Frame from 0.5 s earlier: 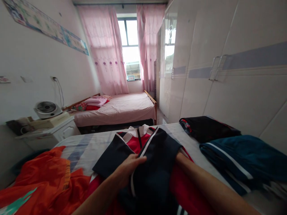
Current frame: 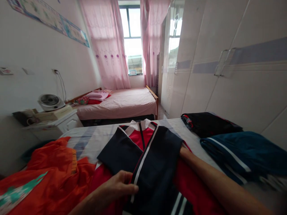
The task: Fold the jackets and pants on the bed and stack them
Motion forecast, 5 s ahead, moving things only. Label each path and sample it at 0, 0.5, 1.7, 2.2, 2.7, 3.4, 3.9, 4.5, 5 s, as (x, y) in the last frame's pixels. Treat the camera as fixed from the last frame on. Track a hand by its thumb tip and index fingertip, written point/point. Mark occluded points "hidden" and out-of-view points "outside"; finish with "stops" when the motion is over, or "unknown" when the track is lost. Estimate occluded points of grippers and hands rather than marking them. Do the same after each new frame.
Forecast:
red and navy track jacket: (152, 179) (151, 181) (149, 176) (153, 201) (158, 204) (152, 192) (152, 192) (148, 172) (145, 176)
left hand: (143, 183)/(144, 185) (125, 187)/(125, 184) (141, 174)/(143, 160) outside/(116, 198) unknown

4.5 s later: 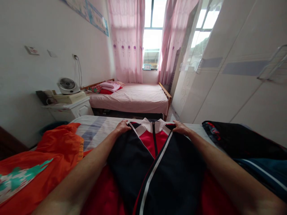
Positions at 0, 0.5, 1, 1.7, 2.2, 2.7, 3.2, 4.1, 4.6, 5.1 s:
red and navy track jacket: (155, 179) (159, 194) outside outside outside outside outside outside outside outside
left hand: (132, 126)/(131, 124) (120, 129)/(124, 124) unknown
right hand: (170, 128)/(171, 126) (202, 132)/(197, 129) outside outside/(194, 210) (155, 213)/(157, 178) outside outside unknown

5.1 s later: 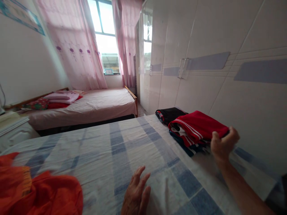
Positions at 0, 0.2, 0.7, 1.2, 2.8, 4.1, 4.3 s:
orange hooded jacket: (36, 191) (36, 191) (36, 191) (36, 191) hidden (131, 196) (128, 154)
left hand: (147, 188)/(150, 175) (148, 187)/(150, 176) (157, 188)/(153, 180) outside/(51, 209) unknown
right hand: (210, 129)/(219, 120) (175, 133)/(176, 122) (146, 155)/(142, 149) (144, 155)/(142, 149) (96, 182)/(86, 159) (152, 139)/(146, 144) (143, 104)/(143, 107)

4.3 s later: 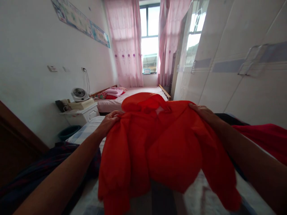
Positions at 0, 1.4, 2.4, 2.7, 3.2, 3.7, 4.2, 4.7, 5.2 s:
orange hooded jacket: (164, 146) (167, 151) (160, 161) (160, 165) (156, 162) (159, 165) (159, 166) (160, 169) (153, 149)
left hand: (121, 121)/(123, 118) (154, 195)/(154, 166) (109, 184)/(115, 186) (104, 166)/(107, 159) (85, 124)/(87, 122) (113, 159)/(112, 164) (129, 164)/(131, 168) (123, 174)/(128, 172) (118, 168)/(118, 161)
right hand: (186, 104)/(185, 107) (206, 180)/(204, 154) unknown

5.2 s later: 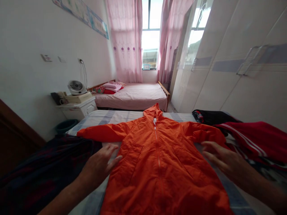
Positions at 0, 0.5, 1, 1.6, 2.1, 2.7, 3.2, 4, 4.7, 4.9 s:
orange hooded jacket: (161, 162) (161, 162) (161, 162) (154, 150) (156, 150) (160, 154) (159, 153) (157, 146) (157, 153) (157, 153)
left hand: (121, 157)/(120, 152) (135, 140)/(134, 133) (121, 133)/(119, 130) (86, 128)/(82, 130) (77, 125)/(76, 125) (138, 173)/(143, 169) (131, 143)/(129, 134) (132, 146)/(128, 136) stops

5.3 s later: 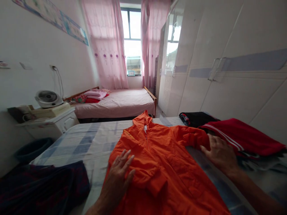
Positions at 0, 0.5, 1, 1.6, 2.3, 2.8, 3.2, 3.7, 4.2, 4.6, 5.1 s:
orange hooded jacket: (155, 167) (156, 167) (155, 167) (154, 165) (156, 165) (152, 162) (153, 156) (153, 156) (149, 152) (146, 150) (147, 152)
left hand: (132, 170)/(134, 157) (149, 173)/(155, 170) (147, 170)/(146, 159) (140, 167)/(145, 162) (149, 179)/(149, 188) (168, 187)/(169, 163) (165, 169)/(165, 154) (153, 157)/(157, 156) (155, 158)/(153, 156) (155, 161)/(154, 157) (152, 159)/(155, 157)
right hand: (204, 143)/(209, 135) (181, 117)/(180, 126) (177, 149)/(173, 142) (179, 145)/(176, 144) (181, 147)/(176, 146) (161, 126)/(160, 127) (160, 134)/(159, 126) (153, 118)/(153, 118) unknown

